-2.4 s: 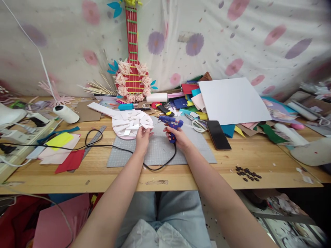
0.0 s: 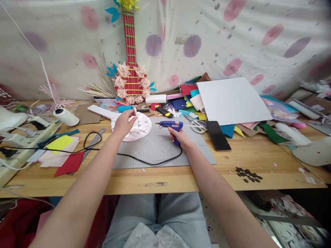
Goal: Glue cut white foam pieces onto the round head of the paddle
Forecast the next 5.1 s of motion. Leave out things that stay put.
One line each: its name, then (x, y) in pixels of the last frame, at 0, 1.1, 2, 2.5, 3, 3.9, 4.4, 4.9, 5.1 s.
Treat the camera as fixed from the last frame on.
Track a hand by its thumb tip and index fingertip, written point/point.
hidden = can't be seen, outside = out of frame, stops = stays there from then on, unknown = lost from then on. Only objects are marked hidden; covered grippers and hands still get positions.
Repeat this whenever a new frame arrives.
blue hot glue gun: (173, 125) (173, 125) (173, 125) (173, 125) (173, 125) (188, 121) (190, 119) stops
small white foam piece: (135, 112) (138, 124) hidden hidden hidden hidden hidden hidden hidden
left hand: (136, 117)/(136, 113) (133, 125)/(140, 125) (136, 122)/(136, 123) (138, 121)/(139, 123) (138, 123)/(138, 126) unknown
right hand: (168, 127)/(170, 133) (167, 127)/(170, 132) (167, 127)/(170, 133) (166, 127)/(170, 133) (167, 128)/(170, 133) (183, 119)/(183, 123) (185, 117)/(184, 121) stops

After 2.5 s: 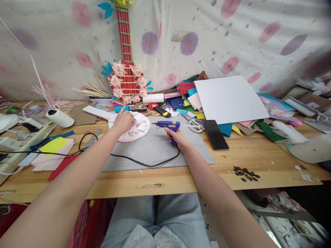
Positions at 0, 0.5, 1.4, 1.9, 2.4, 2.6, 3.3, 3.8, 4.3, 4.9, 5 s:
blue hot glue gun: (170, 125) (170, 125) (186, 121) (188, 119) (188, 118) (188, 118) (189, 118) (180, 123) (176, 126) (171, 127) (170, 127)
large white foam triangle: hidden hidden hidden hidden hidden (162, 108) (165, 107) (158, 125) stops
right hand: (164, 127)/(168, 133) (164, 128)/(168, 133) (181, 119)/(181, 123) (182, 117)/(182, 121) (183, 116)/(183, 120) (183, 115)/(183, 120) (184, 115)/(184, 120) (173, 124)/(177, 129) (170, 129)/(176, 133) (166, 131)/(171, 133) (164, 132)/(169, 134)

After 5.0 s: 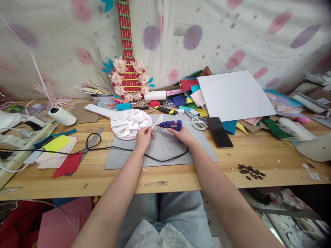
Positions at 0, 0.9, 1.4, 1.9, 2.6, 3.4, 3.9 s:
blue hot glue gun: (172, 125) (174, 123) (177, 122) (178, 121) (183, 118) (179, 120) (178, 119)
large white foam triangle: (158, 121) (158, 122) (158, 122) (158, 121) (132, 109) (131, 111) (131, 113)
left hand: (151, 128)/(153, 128) (151, 127)/(153, 129) (149, 126)/(152, 129) (149, 126)/(152, 128) (123, 112)/(126, 110) (138, 99)/(138, 101) (145, 104)/(141, 105)
right hand: (166, 129)/(172, 131) (168, 127)/(172, 132) (171, 125)/(174, 131) (172, 125)/(177, 131) (178, 120)/(180, 126) (174, 121)/(177, 128) (173, 121)/(175, 127)

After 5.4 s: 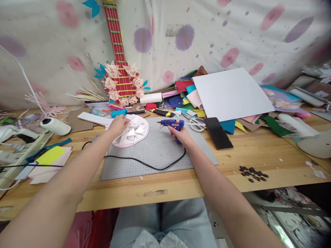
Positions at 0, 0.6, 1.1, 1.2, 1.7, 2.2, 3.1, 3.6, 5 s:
blue hot glue gun: (173, 123) (176, 123) (176, 123) (176, 123) (175, 123) (177, 122) (181, 116) (187, 118) (190, 117)
white round-headed paddle: (128, 130) (128, 130) (128, 130) (128, 130) (128, 130) (128, 132) (127, 135) (124, 136) (123, 136)
left hand: (128, 122)/(130, 122) (125, 122)/(128, 123) (126, 124)/(129, 123) (127, 125)/(130, 121) (132, 128)/(133, 120) (131, 130)/(134, 122) (132, 132)/(133, 123) (130, 125)/(135, 118) (165, 127)/(168, 128)

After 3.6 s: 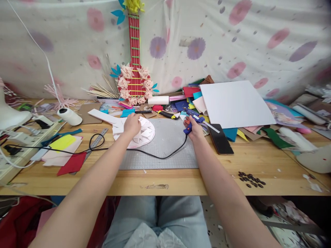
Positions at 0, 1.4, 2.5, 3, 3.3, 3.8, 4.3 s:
blue hot glue gun: (192, 122) (195, 121) (185, 122) (178, 129) (178, 127) (181, 125) (180, 129)
narrow white foam wedge: hidden (169, 117) (159, 123) (159, 127) stops
left hand: (138, 122)/(143, 117) (170, 128)/(173, 129) (158, 126)/(160, 125) (157, 128)/(158, 130) stops
right hand: (189, 115)/(191, 117) (192, 118)/(191, 123) (180, 123)/(178, 125) (174, 132)/(177, 136) (174, 131)/(178, 136) (176, 127)/(180, 133) (176, 133)/(179, 137)

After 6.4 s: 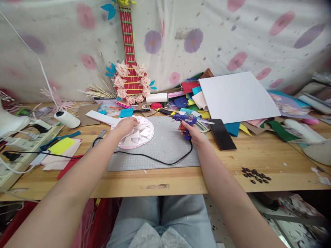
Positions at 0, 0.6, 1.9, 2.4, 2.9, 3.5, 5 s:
blue hot glue gun: (187, 119) (187, 120) (170, 112) (149, 110) (148, 113) (149, 113) (181, 119)
left hand: (135, 125)/(140, 124) (132, 128)/(140, 123) (129, 121)/(128, 117) (133, 126)/(130, 122) (133, 126)/(129, 122) (129, 122)/(128, 115) (144, 128)/(147, 121)
right hand: (182, 121)/(181, 126) (182, 121)/(181, 126) (164, 112)/(163, 114) (145, 110)/(145, 114) (143, 112)/(143, 116) (144, 113)/(144, 115) (175, 118)/(175, 121)

